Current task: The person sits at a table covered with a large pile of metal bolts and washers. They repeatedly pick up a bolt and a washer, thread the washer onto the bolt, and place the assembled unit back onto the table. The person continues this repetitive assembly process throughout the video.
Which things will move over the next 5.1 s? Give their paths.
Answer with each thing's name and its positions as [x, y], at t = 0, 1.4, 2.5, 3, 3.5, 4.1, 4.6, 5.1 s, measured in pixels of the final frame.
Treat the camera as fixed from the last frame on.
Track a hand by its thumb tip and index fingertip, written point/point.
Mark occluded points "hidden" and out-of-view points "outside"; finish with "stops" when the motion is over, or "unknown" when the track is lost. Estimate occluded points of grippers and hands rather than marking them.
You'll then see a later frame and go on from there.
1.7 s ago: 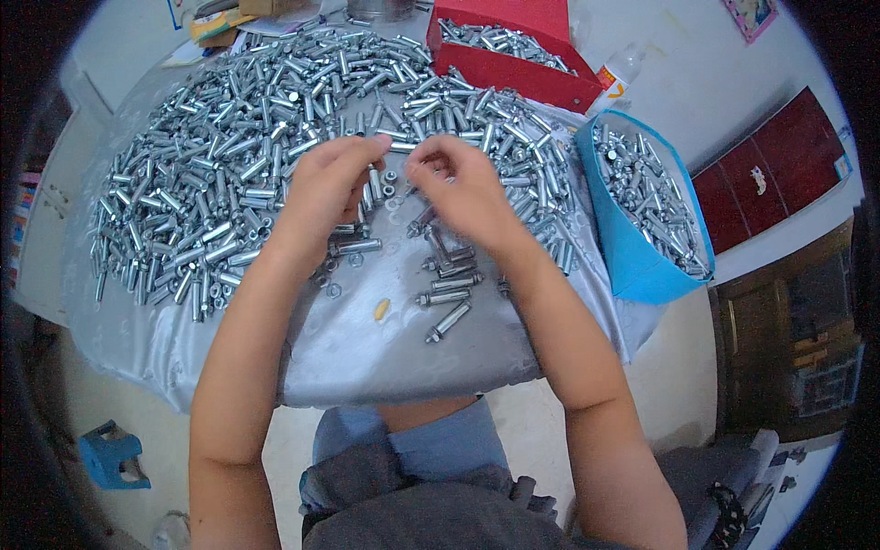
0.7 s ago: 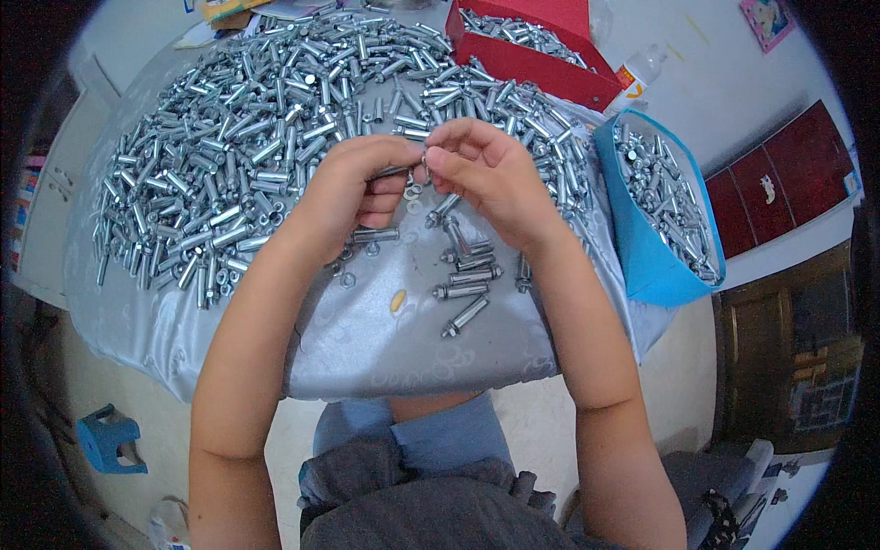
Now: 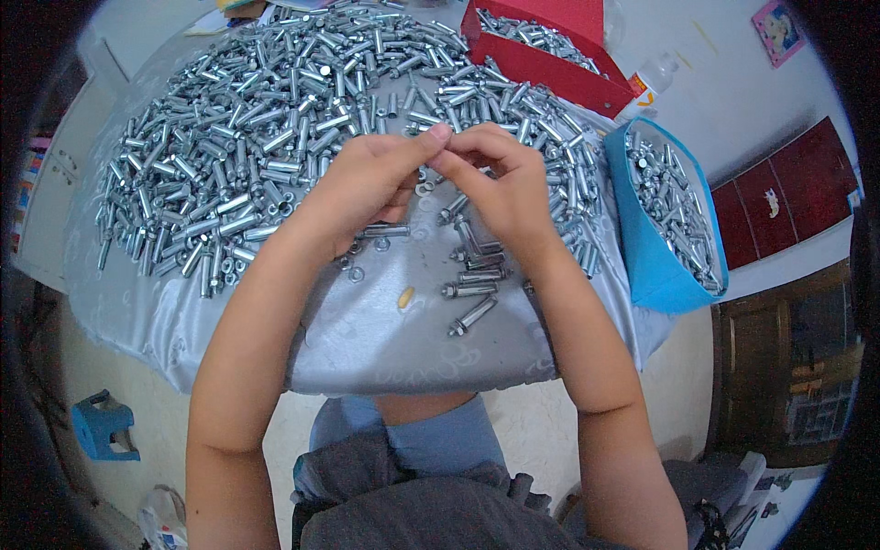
silver sleeve anchor bolt: hidden hidden [405, 173] [411, 170] [405, 162] [399, 161] [407, 167] [427, 169]
left hand: [439, 131]/[429, 171] [413, 115]/[408, 142] [422, 145]/[407, 173] [413, 122]/[415, 160] [397, 114]/[405, 150] [392, 111]/[401, 150] [403, 117]/[408, 157] [425, 126]/[417, 154]
right hand: [436, 163]/[440, 149] [432, 183]/[430, 166] [445, 168]/[436, 163] [441, 167]/[429, 142] [431, 187]/[440, 170] [440, 183]/[444, 161] [432, 191]/[436, 157] [444, 155]/[451, 202]

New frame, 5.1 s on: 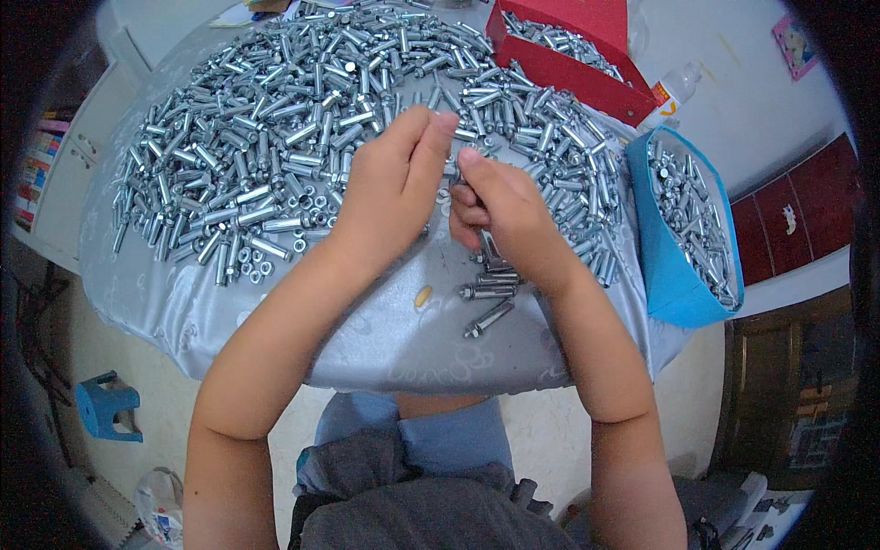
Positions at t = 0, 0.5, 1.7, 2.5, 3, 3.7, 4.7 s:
silver metal sleeve: hidden hidden hidden [471, 138] [480, 140] [497, 131] [493, 141]
left hand: [448, 125]/[439, 153] [478, 276]/[472, 280] [318, 175]/[322, 125] [402, 137]/[394, 114] [386, 104]/[378, 93] [427, 98]/[435, 102] [426, 98]/[436, 104]
right hand: [466, 155]/[472, 203] [572, 106]/[557, 134] [532, 116]/[519, 134] [480, 159]/[483, 134] [502, 127]/[484, 115] [504, 132]/[489, 121] [500, 140]/[488, 129]

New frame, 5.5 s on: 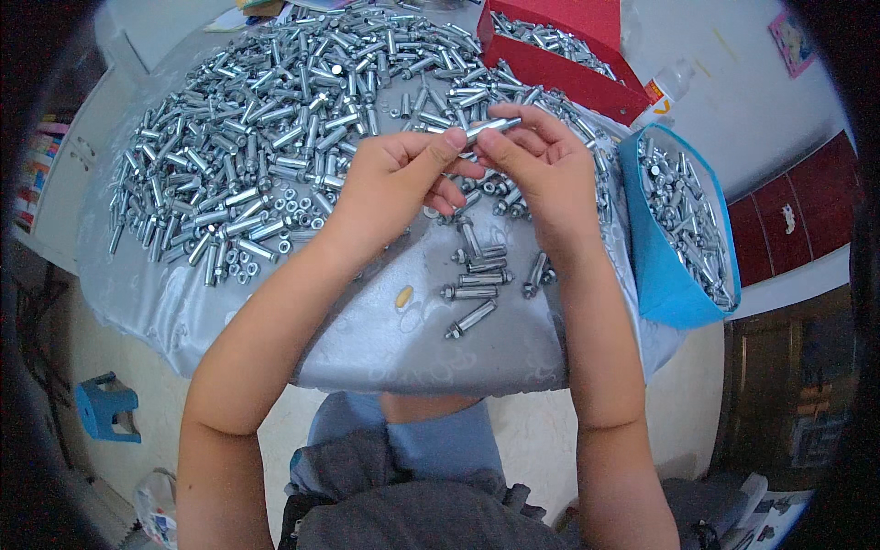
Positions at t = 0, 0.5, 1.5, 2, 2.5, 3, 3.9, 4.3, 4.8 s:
bare threaded bolt: [465, 140] [450, 131] [421, 113] [431, 132] [442, 154] hidden hidden hidden hidden
silver metal sleeve: [492, 126] hidden hidden hidden [420, 159] hidden hidden hidden hidden
small metal washer: hidden hidden [430, 210] [445, 151] [450, 148] hidden hidden hidden hidden
left hand: [461, 135]/[470, 159] [462, 124]/[468, 159] [412, 105]/[428, 125] [421, 117]/[431, 136] [437, 139]/[435, 155] [450, 117]/[433, 152] [437, 115]/[433, 145] stops
right hand: [487, 139]/[491, 112] [474, 143]/[469, 131] [445, 218]/[454, 201] [455, 155]/[456, 150] [460, 150]/[464, 143] [471, 147]/[470, 134] [463, 174]/[473, 170] [467, 175]/[472, 160] [457, 180]/[465, 165]

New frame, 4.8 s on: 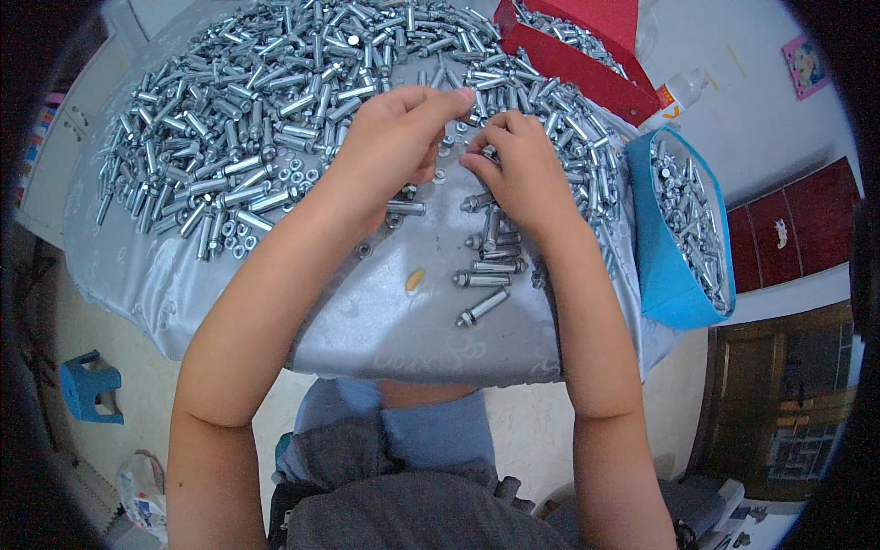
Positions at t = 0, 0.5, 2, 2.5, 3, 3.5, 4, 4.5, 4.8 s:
bare threaded bolt: hidden hidden [448, 97] [461, 123] [470, 134] [473, 136] [462, 146] [469, 150] [472, 157]
silver metal sleeve: hidden hidden [425, 109] [442, 129] [460, 134] [456, 139] [453, 144] [460, 149] [463, 155]
silver hex nut: hidden hidden [458, 147] [473, 119] [482, 136] [484, 136] [472, 149] [480, 152] [482, 159]
left hand: [469, 94]/[462, 126] [474, 117]/[463, 146] [437, 85]/[453, 105] [462, 103]/[453, 130] [472, 107]/[462, 111] [468, 123]/[460, 122] [467, 121]/[458, 125] [476, 126]/[463, 126] [477, 132]/[467, 131]
right hand: [471, 163]/[480, 148] [483, 130]/[485, 122] [464, 157]/[470, 138] [480, 133]/[481, 111] [498, 137]/[496, 124] [474, 170]/[492, 126] [478, 163]/[482, 146] [472, 162]/[485, 165] [477, 169]/[490, 163]

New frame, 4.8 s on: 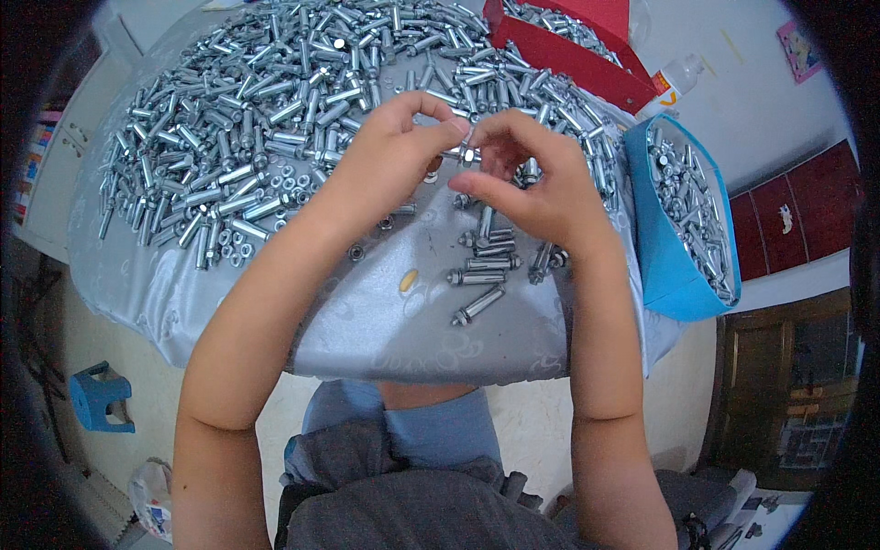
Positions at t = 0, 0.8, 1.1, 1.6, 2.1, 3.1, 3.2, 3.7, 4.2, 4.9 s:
silver hex nut: [470, 155] [505, 126] hidden hidden hidden hidden hidden hidden hidden hidden
bare threaded bolt: hidden hidden hidden hidden hidden hidden hidden [473, 144] [441, 145] [495, 104]
silver metal sleeve: hidden hidden hidden hidden hidden hidden hidden hidden [417, 111] [450, 135]
left hand: [464, 129]/[454, 128] [502, 128]/[497, 115] [462, 329]/[479, 315] [405, 77]/[392, 74] [368, 218]/[382, 192] [367, 174]/[382, 165] [370, 169]/[384, 157] [372, 184]/[396, 151] [418, 92]/[424, 60] [454, 124]/[450, 83]
right hand: [464, 166]/[479, 159] [520, 99]/[499, 163] [564, 81]/[545, 116] [561, 80]/[547, 112] [545, 88]/[535, 119] [495, 142]/[496, 137] [493, 131]/[493, 127] [490, 116]/[489, 97] [461, 158]/[475, 123] [533, 94]/[538, 80]

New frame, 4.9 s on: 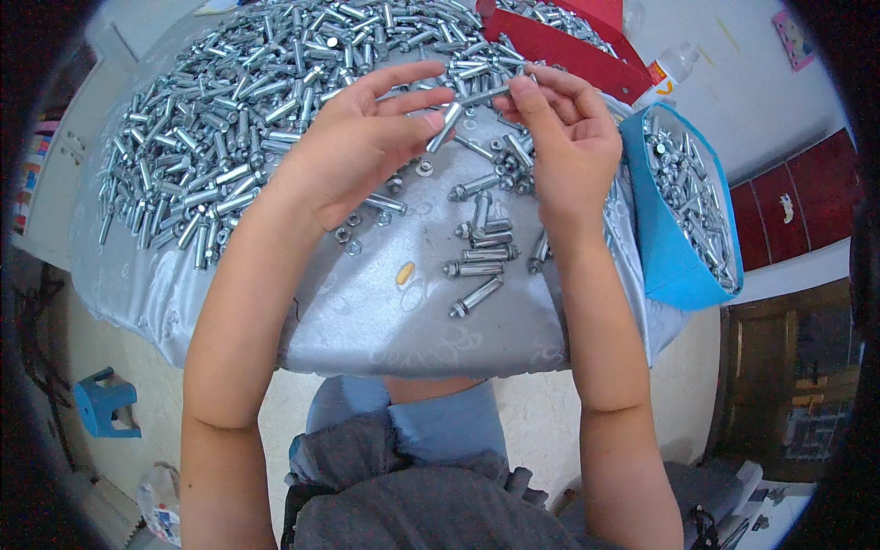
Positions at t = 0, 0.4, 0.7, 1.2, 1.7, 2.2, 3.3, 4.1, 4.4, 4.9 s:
bare threaded bolt: [487, 95] [486, 110] [479, 97] [471, 145] [461, 97] [461, 129] hidden [451, 114] [451, 125] [449, 146]
silver metal sleeve: [443, 128] [460, 143] [455, 139] [455, 120] [455, 97] [443, 142] hidden hidden [433, 133] [437, 148]
small metal washer: [425, 168] [425, 168] [425, 168] [425, 168] [425, 168] hidden [425, 169] [463, 119] [466, 132] [461, 141]
left hand: [445, 116]/[442, 77] [459, 133]/[453, 98] [444, 119]/[440, 107] [441, 111]/[432, 98] [432, 93]/[429, 90] [470, 93]/[481, 141] [389, 43]/[412, 74] [446, 94]/[446, 129] [450, 111]/[448, 139] [450, 125]/[447, 153]
right hand: [523, 84]/[529, 70] [504, 93]/[497, 76] [487, 101]/[485, 85] [428, 156]/[446, 97] [485, 102]/[485, 87] [476, 115]/[475, 103] [435, 172]/[443, 163] [477, 125]/[473, 113] [477, 133]/[466, 125] [473, 145]/[462, 128]

